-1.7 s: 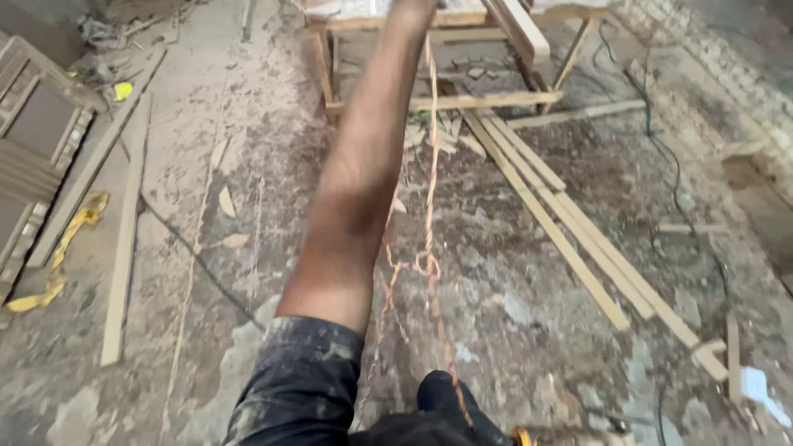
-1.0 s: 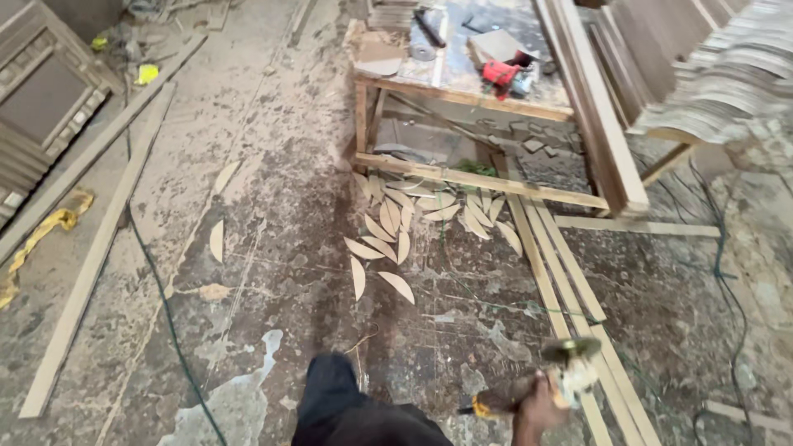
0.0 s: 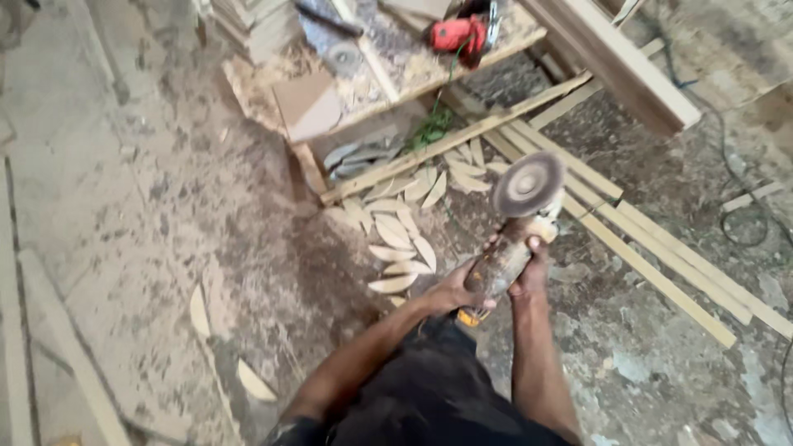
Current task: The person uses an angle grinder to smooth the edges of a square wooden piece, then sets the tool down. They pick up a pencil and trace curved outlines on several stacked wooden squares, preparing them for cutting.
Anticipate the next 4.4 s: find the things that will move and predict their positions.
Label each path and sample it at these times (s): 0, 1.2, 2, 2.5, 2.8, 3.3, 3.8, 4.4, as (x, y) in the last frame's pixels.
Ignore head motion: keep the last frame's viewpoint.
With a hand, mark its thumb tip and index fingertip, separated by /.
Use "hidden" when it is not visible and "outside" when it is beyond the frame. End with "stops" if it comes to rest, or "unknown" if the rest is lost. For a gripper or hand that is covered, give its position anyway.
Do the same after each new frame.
angle grinder: (514, 242) (404, 212) (373, 221) (359, 177) (365, 160) (368, 183) (374, 167) (364, 181)
wooden piece with rounded corner: (307, 105) (307, 105) (342, 114) (338, 118) (340, 122) (341, 116) (341, 121) (342, 123)
left hand: (490, 303)/(494, 260) (351, 223)/(338, 228) (358, 113)/(358, 86) (357, 117)/(359, 94) (356, 123)/(359, 100) (357, 116)/(359, 93) (355, 123)/(358, 99) (356, 124)/(359, 101)
right hand: (533, 242)/(509, 220) (417, 204)/(425, 202) (376, 210)/(390, 207) (352, 160)/(376, 157) (352, 144)/(374, 135) (355, 167)/(376, 161) (359, 152)/(380, 142) (351, 165)/(377, 159)

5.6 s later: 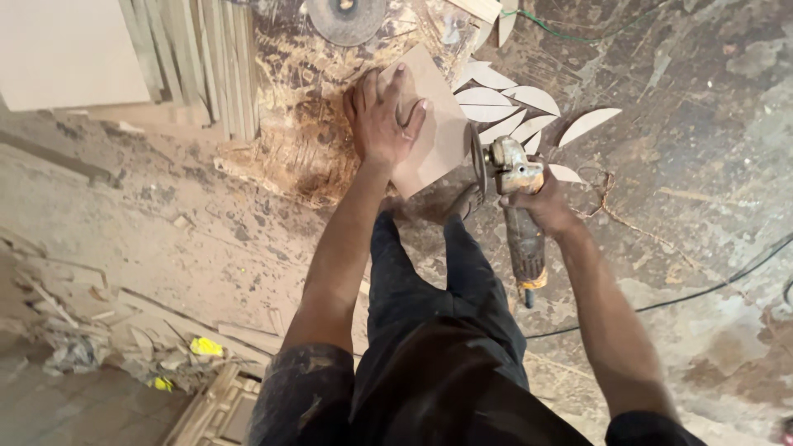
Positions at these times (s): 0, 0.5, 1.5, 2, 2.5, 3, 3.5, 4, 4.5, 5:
angle grinder: (519, 204) (474, 241) (453, 236) (454, 251) (460, 236) (448, 251) (465, 235) (436, 263) (496, 255) (534, 212)
wooden piece with rounded corner: (416, 121) (418, 122) (422, 125) (418, 136) (419, 136) (419, 134) (418, 137) (419, 136) (424, 153) (418, 152)
left hand: (431, 96)/(403, 53) (433, 94)/(405, 46) (440, 87)/(411, 35) (431, 92)/(388, 44) (428, 93)/(407, 47) (432, 96)/(409, 48) (430, 95)/(412, 50) (429, 100)/(408, 54) (438, 125)/(433, 78) (430, 132)/(416, 79)
right hand: (490, 191)/(504, 145) (464, 218)/(474, 196) (446, 218)/(459, 200) (449, 229)/(460, 212) (451, 215)/(462, 200) (450, 228)/(456, 214) (457, 215)/(465, 202) (431, 246)/(440, 233) (486, 240)/(493, 222) (505, 204)/(515, 147)

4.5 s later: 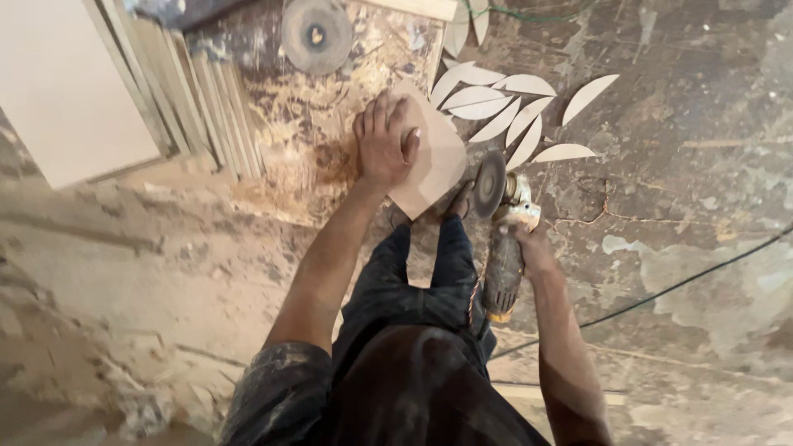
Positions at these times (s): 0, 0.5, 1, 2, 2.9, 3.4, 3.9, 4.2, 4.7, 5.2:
angle grinder: (507, 233) (533, 182) (527, 177) (518, 181) (497, 240) (506, 222) (509, 194) (491, 216) (457, 251) (453, 262)
left hand: (422, 123)/(407, 81) (418, 132)/(393, 87) (417, 134)/(391, 89) (413, 131)/(388, 89) (416, 120)/(392, 78) (420, 112)/(394, 70) (413, 125)/(389, 86) (417, 121)/(392, 77) (422, 113)/(394, 65) (421, 119)/(397, 72)
right hand: (494, 220)/(497, 203) (502, 181)/(501, 126) (494, 179)/(487, 129) (486, 183)/(489, 136) (473, 234)/(487, 192) (487, 215)/(496, 181) (480, 188)/(487, 144) (470, 203)/(486, 168) (446, 234)/(458, 213) (449, 245)/(455, 229)

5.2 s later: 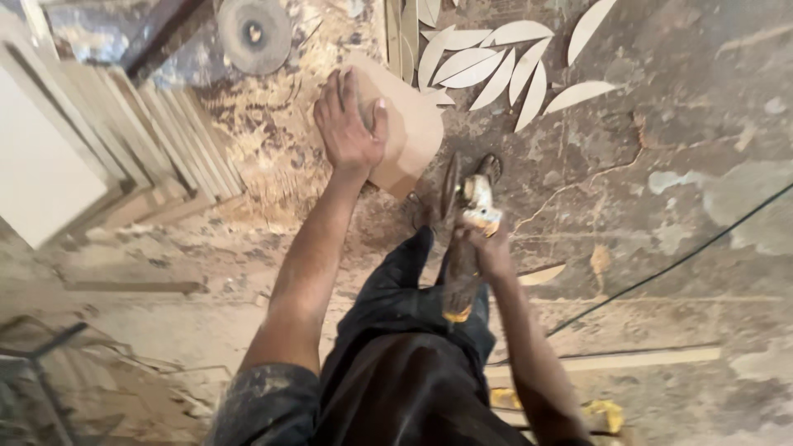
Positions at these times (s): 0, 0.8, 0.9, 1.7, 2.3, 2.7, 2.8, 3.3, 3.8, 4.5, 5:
angle grinder: (467, 235) (517, 181) (518, 178) (526, 114) (540, 161) (518, 118) (513, 115) (524, 138) (510, 186) (441, 238) (446, 223)
left hand: (387, 84)/(346, 39) (383, 88)/(347, 47) (385, 87)/(348, 44) (388, 101)/(348, 61) (389, 92)/(346, 49) (394, 107)/(354, 66) (394, 106)/(353, 66) (396, 105)/(354, 63) (387, 96)/(348, 56) (384, 75)/(341, 34) (387, 81)/(342, 35)
right hand: (458, 218)/(461, 200) (498, 178)/(497, 143) (497, 177)/(495, 142) (493, 131)/(471, 76) (510, 165)/(504, 111) (492, 135)/(484, 85) (484, 131)/(472, 81) (491, 148)/(480, 94) (484, 173)/(490, 121) (430, 222)/(448, 197) (433, 203)/(444, 186)

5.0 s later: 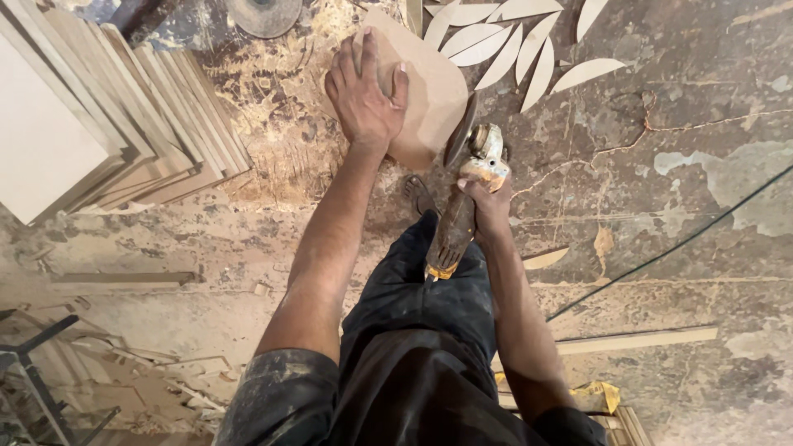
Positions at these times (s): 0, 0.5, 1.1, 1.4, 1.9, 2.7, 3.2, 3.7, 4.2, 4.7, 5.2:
angle grinder: (468, 195) (440, 238) (593, 222) (665, 191) (748, 123) (732, 119) (677, 117) (667, 126) (675, 134) (672, 120) (617, 76)
wooden piece with rounded corner: (406, 89) (403, 91) (378, 102) (367, 82) (384, 110) (277, 109) (144, 197) (232, 124) (361, 130) (335, 102) (335, 102)
orange twisted power cord: (647, 129) (647, 129) (647, 129) (511, 184) (542, 158) hidden hidden hidden hidden hidden hidden
left hand: (412, 37)/outside (407, 46)/outside (398, 98)/(361, 49) (424, 134)/(409, 86) (341, 107)/(327, 75) (304, 149)/(292, 149) (238, 245)/(203, 253) (296, 174)/(280, 173) (413, 171)/(419, 145) (529, 203)/(532, 132) (553, 182)/(573, 93)
right hand: (455, 173)/(466, 156) (433, 217)/(456, 183) (569, 195)/(571, 174) (633, 168)/(634, 152) (735, 63)/(714, 49) (771, 38)/(737, 26) (723, 38)/(695, 31) (715, 44)/(693, 30) (722, 68)/(706, 48) (722, 57)/(713, 32) (695, 2)/outside

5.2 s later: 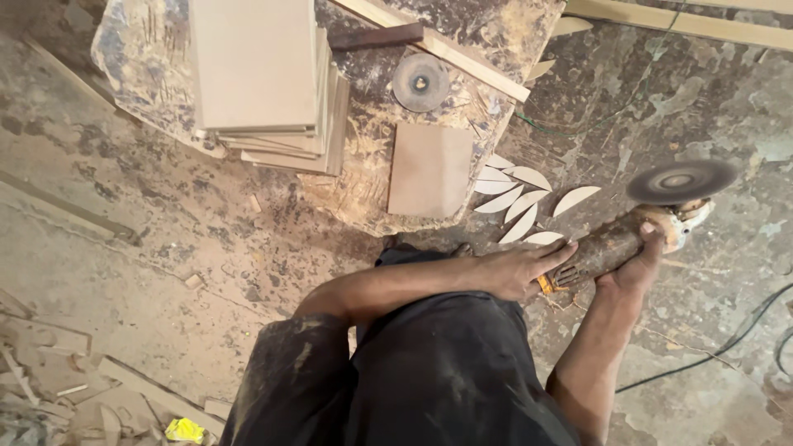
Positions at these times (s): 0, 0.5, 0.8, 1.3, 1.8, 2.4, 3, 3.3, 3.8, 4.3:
angle grinder: (626, 235) (634, 194) (670, 142) (679, 77) outside outside outside outside outside outside
wooden piece with rounded corner: (430, 170) (430, 170) (430, 170) (430, 170) (430, 170) (430, 170) (430, 170) (430, 170) (423, 179) (450, 175)
square wooden board: (254, 62) (254, 62) (254, 62) (254, 62) (254, 62) (254, 62) (254, 62) (254, 62) (249, 63) (313, 129)
orange twisted power cord: hidden hidden hidden hidden hidden outside outside outside outside (672, 10)
left hand: (540, 290)/(577, 240) (597, 268)/(592, 241) (638, 223)/(620, 184) (649, 163)/(595, 133) (629, 144)/(606, 98) (530, 178)/(509, 179) (572, 194)/(538, 199) (524, 196)/(491, 201) (272, 115)/(263, 138) (343, 172)/(333, 172)
right hand: (650, 227)/(636, 209) (641, 196)/(620, 181) (653, 145)/(623, 135) (600, 117)/(601, 112) (663, 27)/(664, 15) outside outside outside (427, 176)/(422, 120) (446, 180)/(450, 104)

